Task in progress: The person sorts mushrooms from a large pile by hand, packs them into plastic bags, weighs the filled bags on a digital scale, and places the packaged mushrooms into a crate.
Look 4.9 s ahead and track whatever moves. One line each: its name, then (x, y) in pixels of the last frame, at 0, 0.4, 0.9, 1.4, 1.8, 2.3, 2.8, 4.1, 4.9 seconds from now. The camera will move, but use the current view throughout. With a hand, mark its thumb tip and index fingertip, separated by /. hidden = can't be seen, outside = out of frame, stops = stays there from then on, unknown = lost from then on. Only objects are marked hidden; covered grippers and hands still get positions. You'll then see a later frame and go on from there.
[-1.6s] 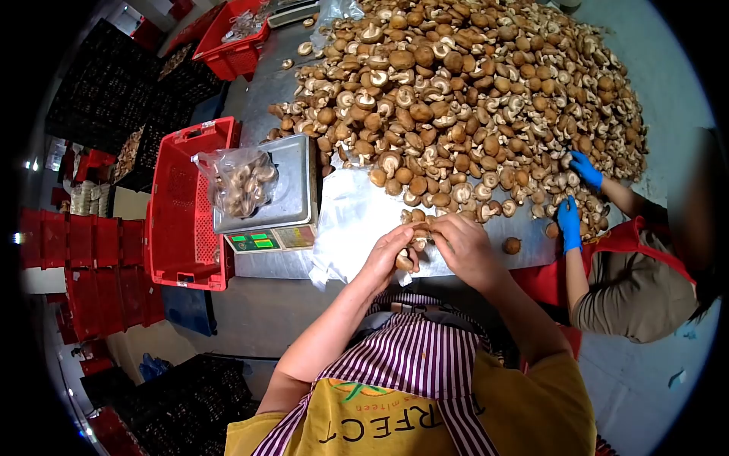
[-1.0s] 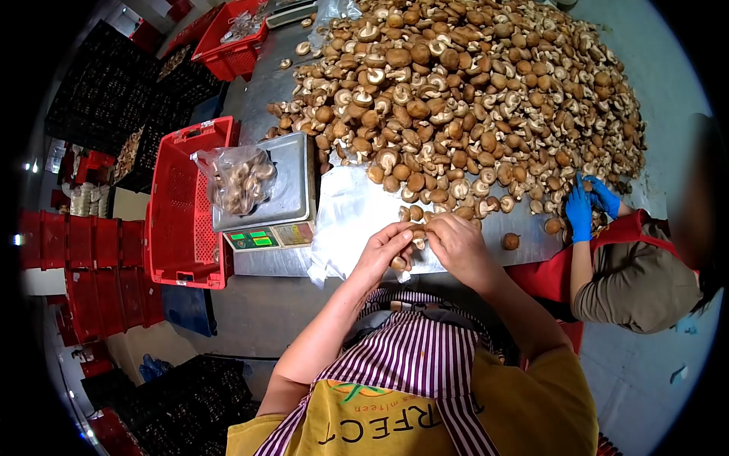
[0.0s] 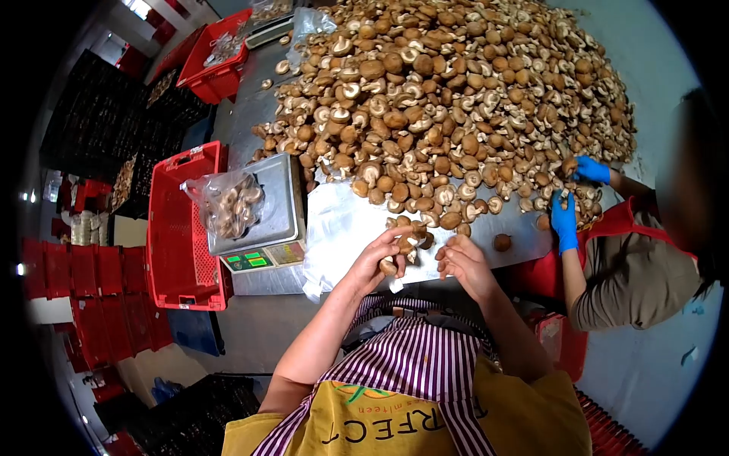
brown mushroom: (409, 239) (414, 231) (378, 149) hidden hidden hidden hidden hidden hidden
small brown mushroom: (388, 266) (399, 254) (380, 175) (370, 267) (373, 273) (380, 275) (390, 273) (390, 264) (393, 267)
left hand: (398, 248)/(411, 230) (408, 237)/(414, 216) (389, 151)/(373, 140) (372, 247)/(375, 239) (373, 253)/(379, 247) (383, 254)/(388, 250) (391, 252)/(398, 248) (399, 243)/(409, 234) (401, 246)/(409, 238)
right hand: (451, 247)/(446, 248) (469, 247)/(462, 254) (500, 302)/(505, 299) (445, 148)/(453, 134) (473, 129)/(476, 112) (465, 162)/(457, 159) (510, 142)/(520, 139) (512, 60)/(513, 56) (515, 50)/(522, 47)

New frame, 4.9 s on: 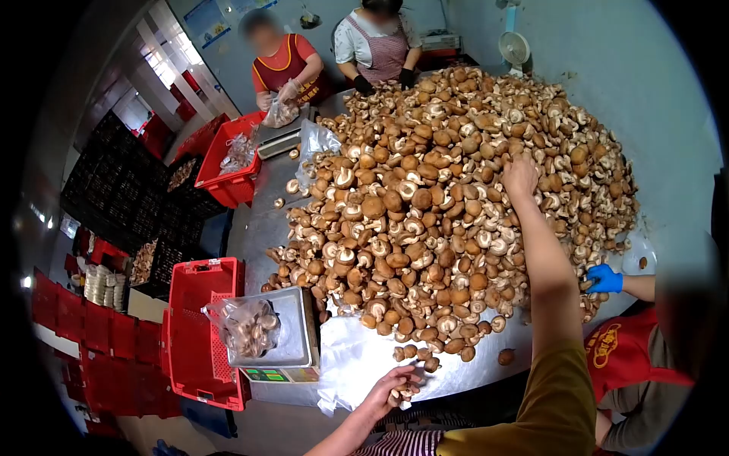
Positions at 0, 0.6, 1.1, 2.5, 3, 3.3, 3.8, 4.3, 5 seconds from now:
small brown mushroom: (396, 397) (399, 381) (370, 369) (378, 387) (373, 386) (379, 369) (398, 381) (421, 401) hidden
round brown mushroom: (515, 160) (457, 254) (382, 357) (397, 384) (388, 376) (395, 346) hidden hidden hidden
left hand: (403, 380)/(412, 370) (407, 358)/(416, 350) (390, 365)/(385, 346) (399, 392)/(398, 375) (391, 386)/(392, 371) (393, 359)/(393, 344) (406, 361)/(407, 352) (414, 383)/(428, 377) (357, 401)/(362, 398)
right hand: (509, 165)/(516, 158) (470, 255)/(462, 244) (396, 364)/(395, 356) (416, 389)/(415, 382) (450, 375)/(447, 377) (499, 420)/(500, 419) (506, 433)/(510, 430) (447, 381)/(426, 385) (477, 414)/(482, 406)

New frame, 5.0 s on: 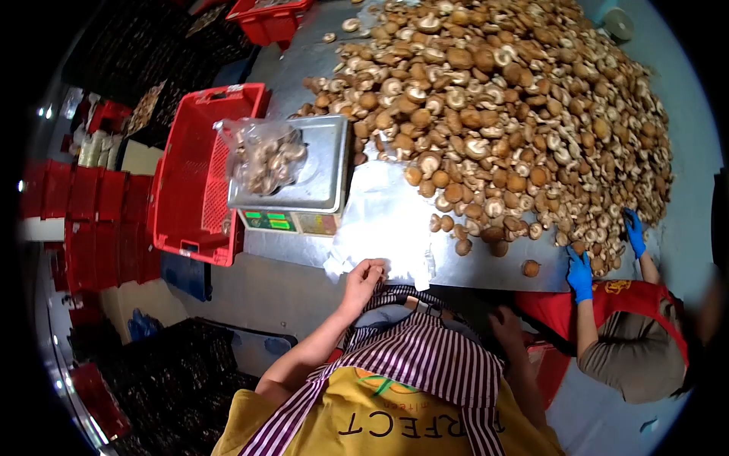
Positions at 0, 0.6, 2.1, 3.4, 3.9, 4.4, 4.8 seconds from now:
clear plastic bag of mushrooms: (267, 157) (267, 157) (267, 157) (268, 154) (288, 151) (266, 160) (276, 161)
left hand: (379, 268)/(384, 266) (328, 267)/(332, 262) (334, 265)/(339, 258) (214, 171)/(197, 161) (198, 139)/(204, 143) (200, 157)/(209, 155) (208, 180)/(217, 175)
right hand: (490, 320)/(495, 313) (368, 238)/(374, 234) (364, 222)/(374, 221) (281, 154)/(284, 124) (275, 122)/(272, 121) (219, 157)/(220, 153) (245, 181)/(250, 170)

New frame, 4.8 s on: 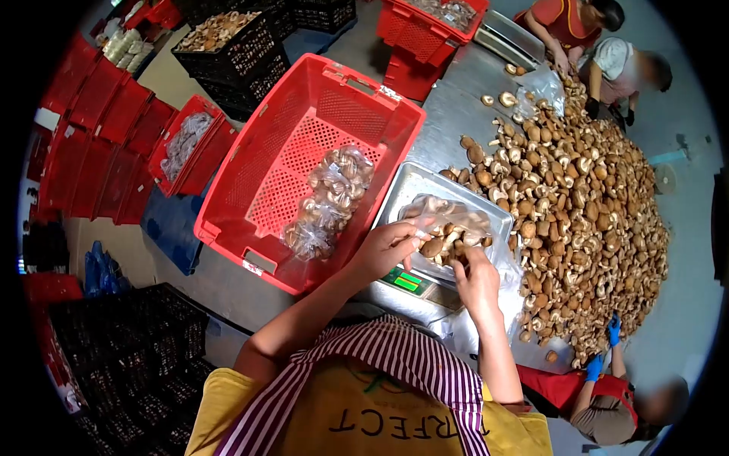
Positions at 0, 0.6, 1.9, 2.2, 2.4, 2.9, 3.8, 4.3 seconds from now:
clear plastic bag of mushrooms: (449, 231) (455, 240) (444, 234) (438, 224) (437, 222) (436, 219) (441, 235) (433, 256)
brown mushroom: (459, 253) (558, 231) hidden hidden hidden hidden hidden hidden
left hand: (416, 243)/(426, 241) (424, 240)/(426, 231) (482, 243)/(481, 248) (462, 230)/(463, 231) unknown
right hand: (456, 264)/(463, 253) (544, 237)/(575, 224) (487, 248)/(485, 241) (472, 253)/(482, 234) unknown

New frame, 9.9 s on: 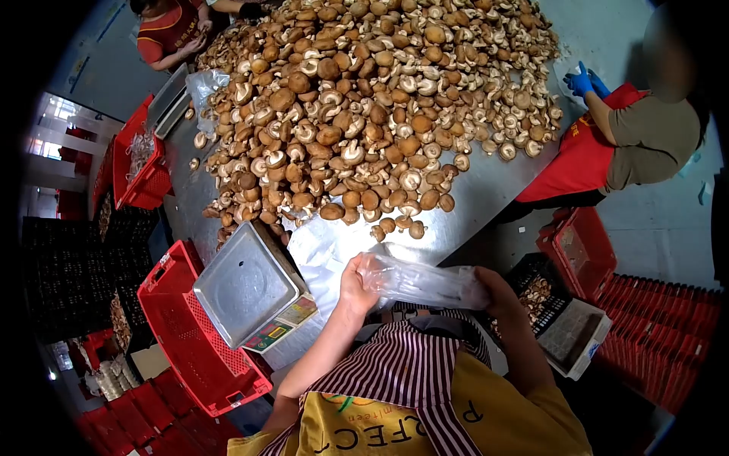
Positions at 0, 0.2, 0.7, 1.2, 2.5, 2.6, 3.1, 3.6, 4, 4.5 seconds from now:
clear plastic bag: (424, 283) (442, 262) (418, 205) (398, 197) (392, 211) (391, 211) (388, 212) (386, 216) (387, 219) (385, 226)
left hand: (362, 258)/(377, 254) (389, 257)/(407, 250) (367, 201)/(383, 199) (346, 172)/(360, 178) (383, 204)/(387, 199) (385, 207)/(387, 200) (363, 237)/(369, 208) (342, 240)/(347, 214) (343, 249)/(347, 222) (340, 252)/(344, 225)
right hand: (482, 264)/(472, 268) (498, 243)/(484, 237) (453, 150)/(442, 155) (426, 150)/(422, 156) (401, 191)/(401, 184) (402, 186)/(401, 180) (423, 186)/(416, 185) (436, 188)/(431, 182) (420, 205)/(422, 192) (457, 191)/(448, 191)

